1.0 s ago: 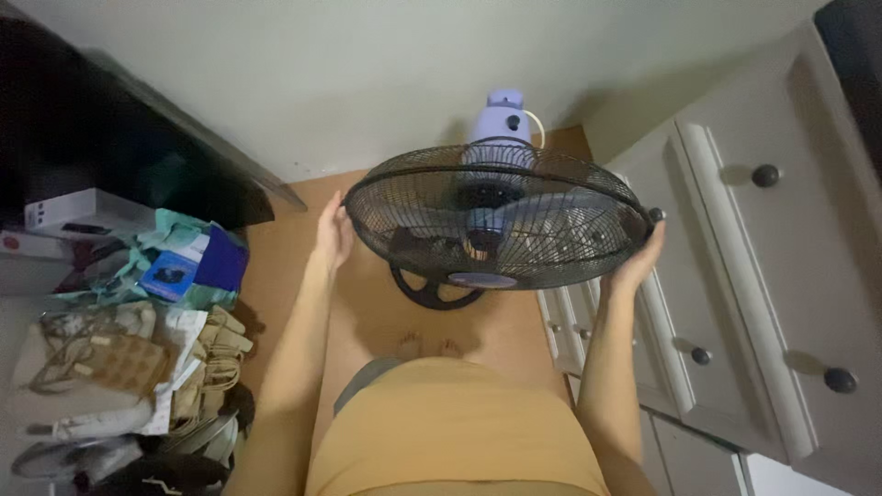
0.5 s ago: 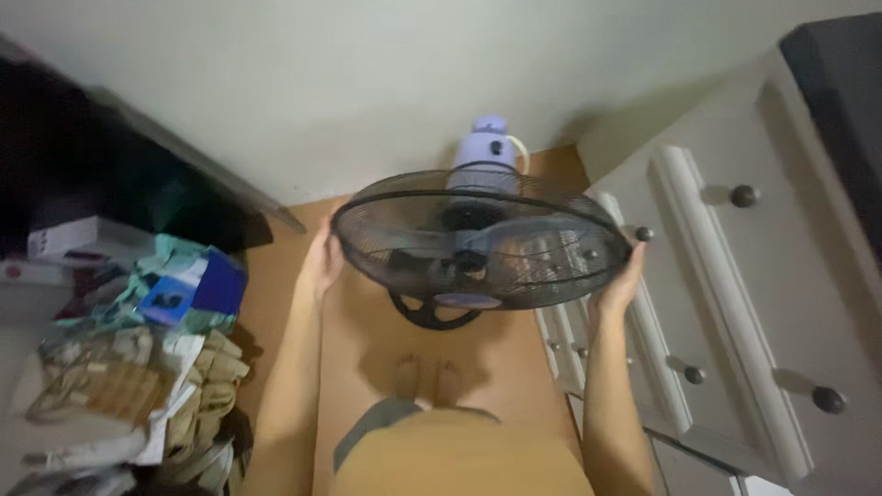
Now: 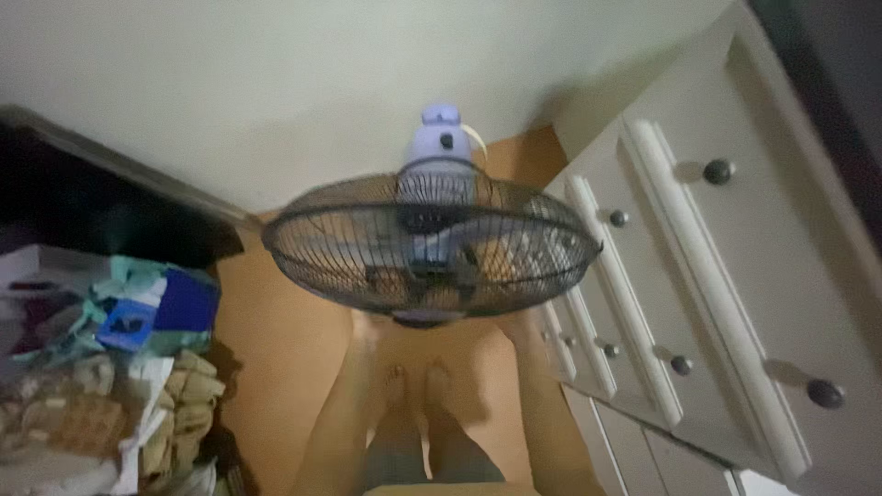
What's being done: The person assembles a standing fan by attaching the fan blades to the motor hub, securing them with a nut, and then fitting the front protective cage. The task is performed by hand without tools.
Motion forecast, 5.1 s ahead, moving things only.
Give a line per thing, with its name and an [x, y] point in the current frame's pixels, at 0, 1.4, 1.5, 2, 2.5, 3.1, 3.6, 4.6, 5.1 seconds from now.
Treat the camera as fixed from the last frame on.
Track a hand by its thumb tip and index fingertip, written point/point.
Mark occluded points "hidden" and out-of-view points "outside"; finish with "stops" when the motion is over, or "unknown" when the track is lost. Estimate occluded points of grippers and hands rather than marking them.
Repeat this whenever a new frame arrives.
black and purple standing fan: [433, 251] [456, 258] [459, 259] [457, 255] [452, 240] [451, 241] [454, 243] [451, 304] [451, 304]
left hand: [362, 274]/[382, 262] [371, 284]/[390, 270] [369, 283]/[390, 268] [361, 286]/[385, 260] [358, 283]/[385, 265] [357, 278]/[371, 262] [356, 277]/[369, 259] [310, 347]/[335, 326] [301, 389]/[331, 362]
right hand: [518, 286]/[505, 271] [552, 302]/[519, 282] [555, 307]/[522, 281] [546, 294]/[528, 264] [538, 289]/[525, 262] [537, 302]/[529, 268] [532, 305]/[524, 274] [545, 356]/[521, 333] [567, 414]/[539, 381]

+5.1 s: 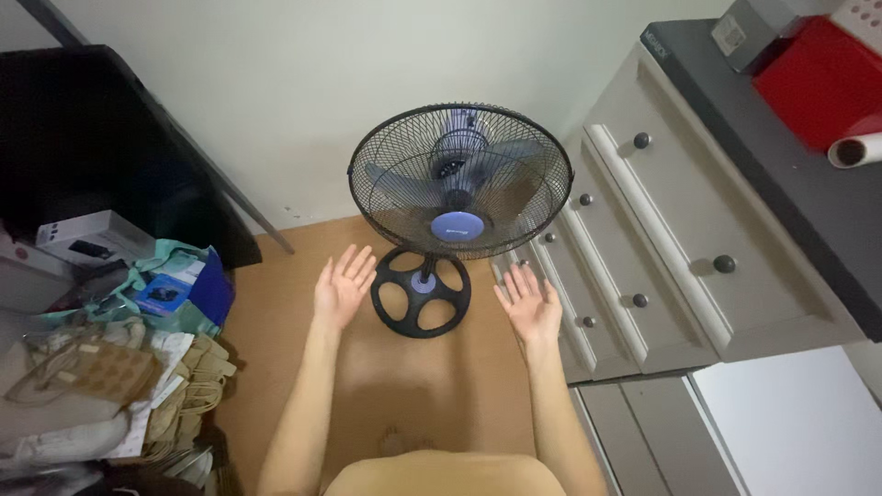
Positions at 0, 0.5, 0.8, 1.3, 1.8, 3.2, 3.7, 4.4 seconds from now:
black and purple standing fan: [455, 201] [455, 201] [455, 201] [443, 188] [448, 182] [443, 175] [444, 203] [444, 203]
left hand: [330, 259]/[354, 246] [322, 248]/[346, 235] [300, 209]/[315, 199] [313, 154]/[326, 153] [334, 143]/[339, 157] [329, 138]/[342, 142] [262, 185]/[282, 174] [311, 257]/[340, 246]
right hand: [547, 281]/[523, 265] [551, 267]/[530, 251] [576, 238]/[562, 231] [561, 181]/[547, 176] [573, 166]/[556, 172] [562, 153]/[548, 149] [595, 189]/[580, 185] [577, 306]/[559, 286]

